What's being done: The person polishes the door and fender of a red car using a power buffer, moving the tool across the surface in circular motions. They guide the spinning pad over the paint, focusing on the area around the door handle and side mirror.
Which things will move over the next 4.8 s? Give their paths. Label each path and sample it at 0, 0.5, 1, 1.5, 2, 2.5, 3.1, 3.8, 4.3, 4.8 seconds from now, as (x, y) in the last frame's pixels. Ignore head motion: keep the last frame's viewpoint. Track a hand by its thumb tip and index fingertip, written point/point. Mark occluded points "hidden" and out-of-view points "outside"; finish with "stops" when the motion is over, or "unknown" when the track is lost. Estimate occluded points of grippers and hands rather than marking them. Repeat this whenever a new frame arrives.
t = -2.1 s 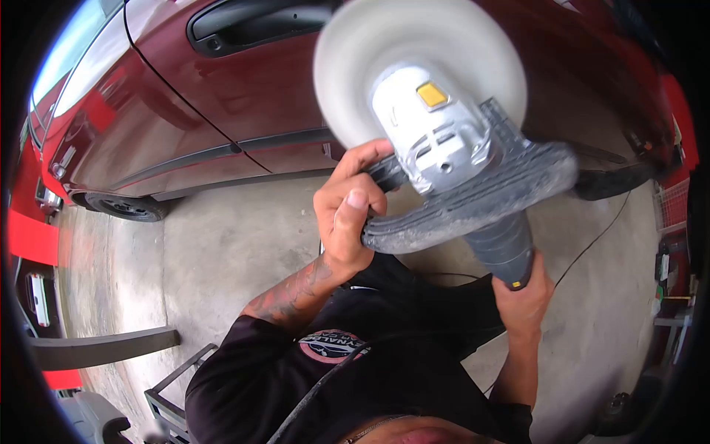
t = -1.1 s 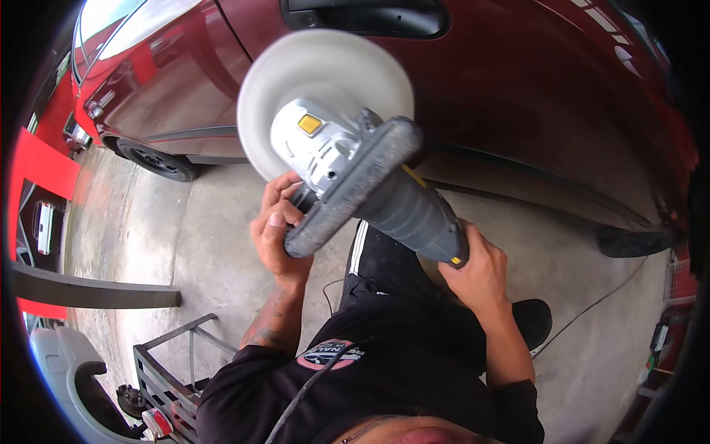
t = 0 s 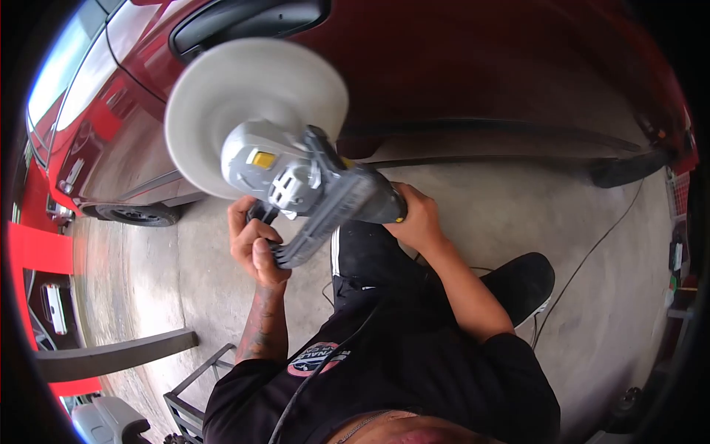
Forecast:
grey corded power buffer with white pad: (300, 172) (513, 172) (364, 219) (255, 198) (268, 195) (469, 171) (281, 205) (537, 177) (394, 171) (513, 131)
left hand: (259, 244)/(275, 238) (497, 214)/(476, 210) (332, 261)/(339, 266) (228, 256)/(247, 254) (242, 256)/(261, 236) (430, 223)/(417, 218) (254, 258)/(267, 258) (541, 190)/(530, 183) (353, 233)/(355, 226) (392, 186)/(430, 192)
right hand: (381, 213)/(388, 186) (465, 244)/(477, 238) (437, 261)/(442, 235) (373, 216)/(364, 184) (390, 219)/(383, 188) (453, 246)/(464, 237) (377, 231)/(374, 203) (465, 238)/(471, 238) (436, 244)/(455, 212) (563, 249)/(590, 217)

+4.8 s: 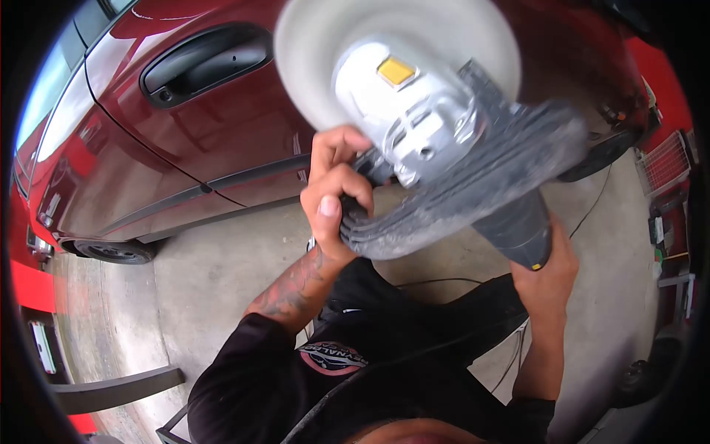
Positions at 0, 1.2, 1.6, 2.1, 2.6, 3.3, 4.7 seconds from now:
grey corded power buffer with white pad: (444, 139) (391, 124) (532, 144) (430, 123) (401, 174) (358, 195) (303, 204)
left hand: (323, 202)/(369, 205) (415, 285)/(333, 196) (537, 211)/(522, 161) (379, 258)/(355, 192) (367, 299)/(362, 253) (322, 320)/(302, 273) (276, 306)/(263, 267)
right hand: (518, 243)/(541, 207) (447, 249)/(458, 219) (481, 235)/(492, 227) (492, 224)/(511, 187) (502, 252)/(517, 213) (443, 292)/(448, 258) (392, 270)/(395, 236)

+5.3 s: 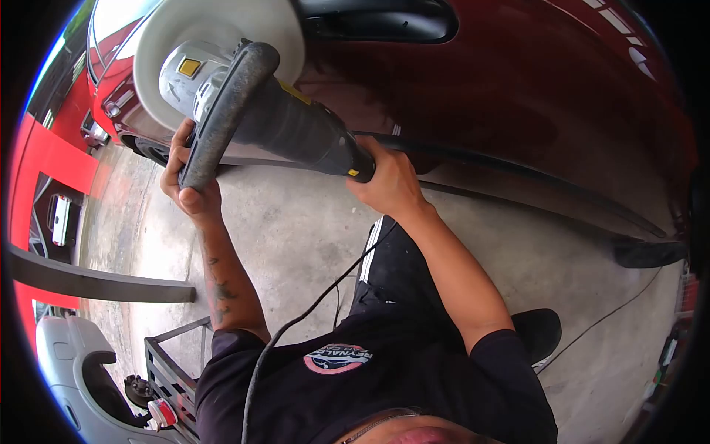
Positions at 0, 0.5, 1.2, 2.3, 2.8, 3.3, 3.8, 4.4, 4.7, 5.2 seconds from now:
grey corded power buffer with white pad: (238, 98) (208, 100) (546, 156) (513, 40) (201, 23) (204, 34) (570, 69) (233, 40) (224, 33) (128, 41)
left hand: (177, 199)/(203, 160) (144, 185)/(175, 150) (458, 315)/(421, 190) (209, 35)/(356, 30) (62, 75)/(119, 61) (65, 114)/(124, 68) unknown
right hand: (354, 174)/(356, 141) (330, 167)/(328, 133) (526, 328)/(552, 299) (497, 327)/(582, 258) (330, 216)/(375, 62) (346, 238)/(373, 107) (496, 312)/(579, 252) (423, 255)/(467, 124) (437, 344)/(519, 192) (224, 203)/(239, 30)

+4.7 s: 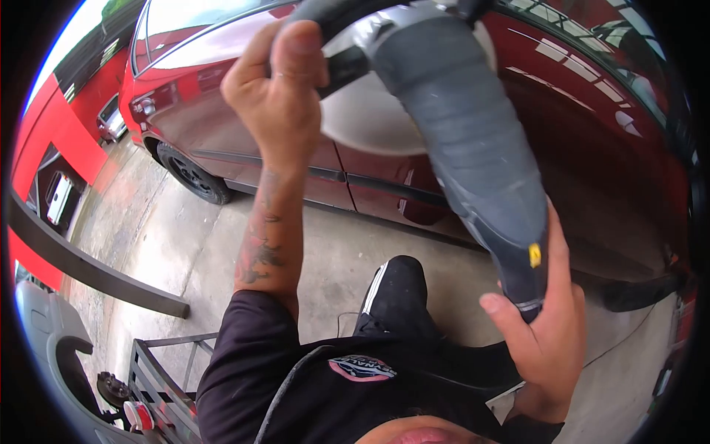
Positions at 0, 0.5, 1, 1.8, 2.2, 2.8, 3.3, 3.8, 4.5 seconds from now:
grey corded power buffer with white pad: (438, 83) (297, 31) (345, 29) (367, 49) (333, 47) (603, 131) (675, 244) (660, 225) (644, 260)
left hand: (300, 24)/(319, 38) outside/(193, 14) (171, 1)/(210, 14) (195, 16)/(237, 33) (168, 61)/(206, 74) outside/(483, 30) unknown
right hand: (499, 303)/(540, 203) (398, 178)/(414, 78) (462, 233)/(478, 116) (451, 247)/(477, 132) (417, 230)/(439, 130) (556, 305)/(608, 263) (624, 327)/(654, 305) (595, 340)/(627, 303) (592, 342)/(582, 326)

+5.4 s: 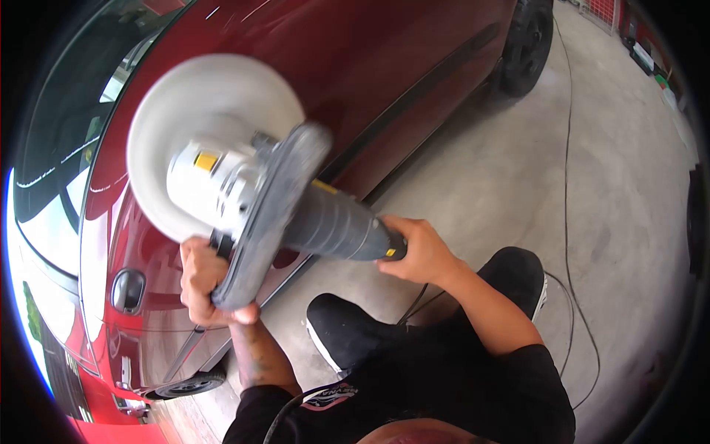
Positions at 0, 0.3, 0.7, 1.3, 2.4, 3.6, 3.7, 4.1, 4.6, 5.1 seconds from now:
grey corded power buffer with white pad: (261, 200) (423, 42) (479, 35) (334, 212) (345, 225) (429, 177) (394, 206) (370, 238) (444, 156) (470, 116)
left hand: (260, 328)/(220, 269) (440, 71)/(387, 48) (515, 58)/(481, 31) (414, 255)/(359, 255) (371, 255)/(367, 264) (414, 194)/(415, 203) (387, 241)/(391, 247) (360, 268)/(367, 275) (434, 154)/(429, 170) (461, 103)/(457, 114)
right hand: (379, 259)/(376, 226) (455, 163)/(458, 151) (465, 147)/(462, 139) (383, 283)/(375, 271) (399, 280)/(392, 272) (470, 245)/(468, 233) (461, 258)/(455, 240) (449, 274)/(439, 254) (470, 238)/(468, 223) (467, 207)/(469, 205)

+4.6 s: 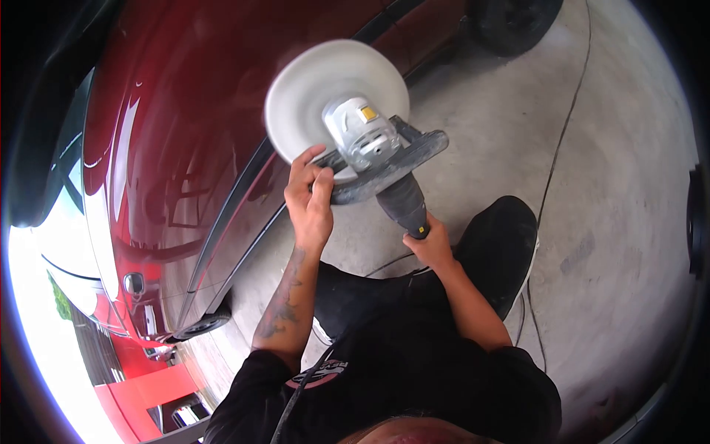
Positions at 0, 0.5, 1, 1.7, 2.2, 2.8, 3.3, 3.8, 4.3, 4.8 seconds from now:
grey corded power buffer with white pad: (372, 150) (412, 97) (269, 232) (345, 130) (360, 74) (189, 260) (221, 183) outside (285, 141) (281, 128)
left hand: (329, 172)/(328, 185) (368, 101)/(369, 111) (249, 271)/(261, 273) (297, 162)/(302, 175) (316, 110)/(316, 111) (188, 303)/(191, 306) (183, 262)/(204, 246) outside/(263, 12) (313, 221)/(241, 197) (328, 205)/(249, 193)
right hand: (408, 234)/(410, 216) (411, 198)/(415, 194) (355, 252)/(347, 231) (382, 218)/(387, 205) (381, 186)/(385, 181) (286, 261)/(269, 218) (335, 214)/(330, 182) (394, 140)/(402, 127) (351, 233)/(351, 215) (289, 212)/(309, 155)

